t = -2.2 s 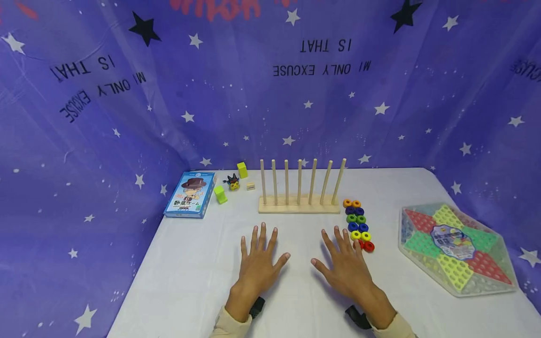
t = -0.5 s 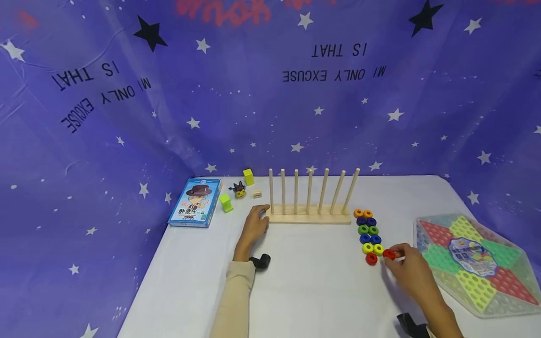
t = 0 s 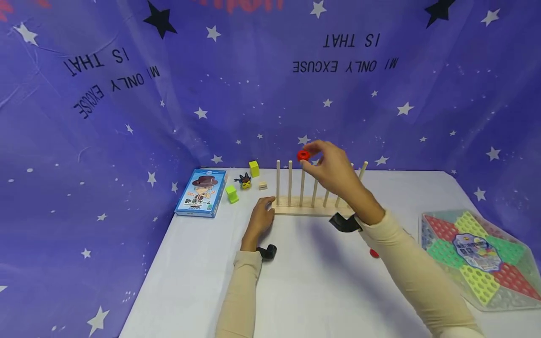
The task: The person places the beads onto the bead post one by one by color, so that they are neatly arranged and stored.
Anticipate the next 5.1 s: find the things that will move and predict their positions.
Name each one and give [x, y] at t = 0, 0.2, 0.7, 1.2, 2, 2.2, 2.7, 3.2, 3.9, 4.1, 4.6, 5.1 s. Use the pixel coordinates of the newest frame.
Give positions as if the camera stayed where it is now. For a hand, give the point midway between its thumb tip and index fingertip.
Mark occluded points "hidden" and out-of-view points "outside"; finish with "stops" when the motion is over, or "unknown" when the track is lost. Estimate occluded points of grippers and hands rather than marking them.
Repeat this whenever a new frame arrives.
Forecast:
red ring bead: [303, 156] [286, 154] [280, 160] [279, 204] stops
red ring bead: [374, 253] [374, 253] [374, 253] [374, 253] [373, 251] [366, 246] [305, 165] [281, 158] [279, 199] stops
right hand: [304, 159] [285, 156] [279, 160] [369, 184] [373, 253] [366, 246] [305, 168] [280, 158] [289, 155] [330, 156] [395, 225] [385, 244]

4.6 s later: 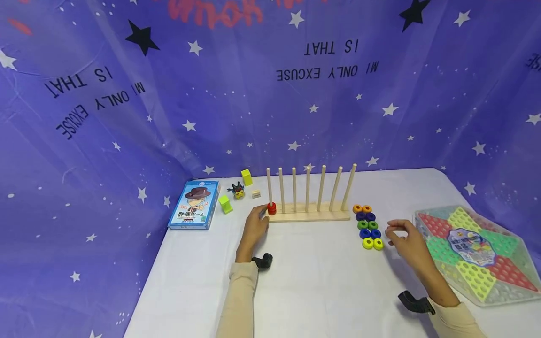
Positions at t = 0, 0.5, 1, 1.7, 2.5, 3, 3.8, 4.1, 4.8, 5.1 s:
yellow ring bead: [378, 243] [378, 243] [377, 216] [293, 161] [280, 172] [283, 210] stops
yellow ring bead: [368, 243] [368, 243] [368, 243] [368, 243] [368, 243] [368, 243] [367, 242] [366, 243] [321, 172] [288, 163]
right hand: [387, 225] [379, 245] [379, 218] [293, 164] [282, 162] [367, 175] [369, 244] [367, 243] [321, 175] [287, 165]

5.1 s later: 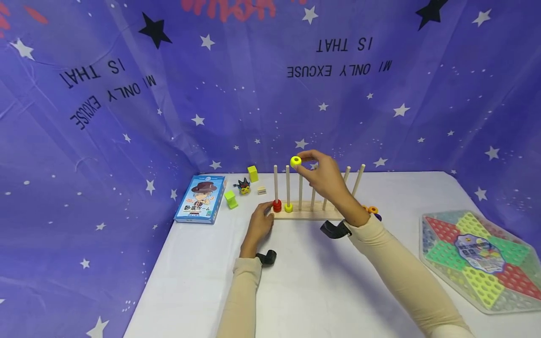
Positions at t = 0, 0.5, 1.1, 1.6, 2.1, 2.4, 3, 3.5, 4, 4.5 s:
yellow ring bead: [296, 161] [288, 164] [289, 203] stops
blue ring bead: [380, 235] [380, 235] [380, 235] [380, 235] [381, 235] [387, 222] [317, 162] [302, 165] [300, 208] [300, 208]
right hand: [295, 163] [287, 164] [341, 163] [392, 223] [383, 237] [387, 221] [318, 163] [302, 163] [350, 161] [380, 216]

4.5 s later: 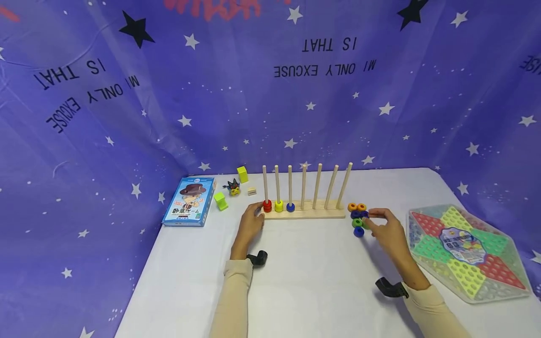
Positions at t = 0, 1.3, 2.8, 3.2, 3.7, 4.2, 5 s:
blue ring bead: [358, 232] [345, 186] [290, 202] stops
green ring bead: [366, 223] [366, 223] [366, 223] [366, 223] [367, 223] [372, 201] [310, 161]
right hand: [368, 214] [344, 187] [358, 170] [376, 212] [369, 223] [374, 201] [309, 161]

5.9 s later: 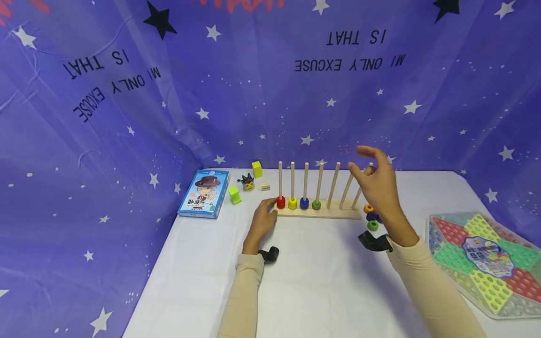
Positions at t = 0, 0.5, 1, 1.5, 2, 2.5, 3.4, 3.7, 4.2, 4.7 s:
green ring bead: [373, 225] [373, 225] [373, 225] [372, 226] [381, 200] [341, 153] [317, 201] stops
dark purple ring bead: [382, 217] [382, 217] [382, 217] [382, 217] [382, 217] [382, 217] [382, 217] [382, 217] [382, 216] [390, 208]
right hand: [353, 157] [379, 215] [375, 226] [373, 226] [381, 200] [342, 155] [346, 153] [387, 171] [384, 217] [391, 207]

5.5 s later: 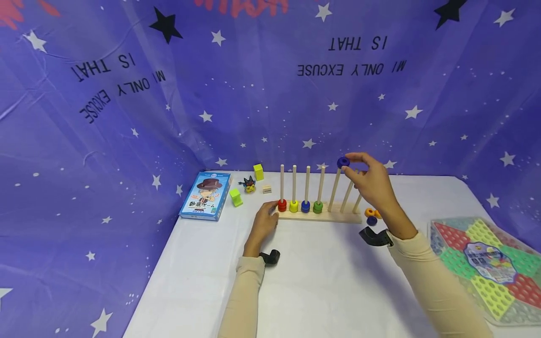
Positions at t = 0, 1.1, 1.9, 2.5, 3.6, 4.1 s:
dark purple ring bead: [343, 162] [329, 210] stops
dark purple ring bead: [372, 221] [372, 221] [372, 220] [384, 197] [341, 165] [330, 205]
right hand: [344, 163] [377, 172] [373, 221] [386, 197] [341, 166] [354, 161]

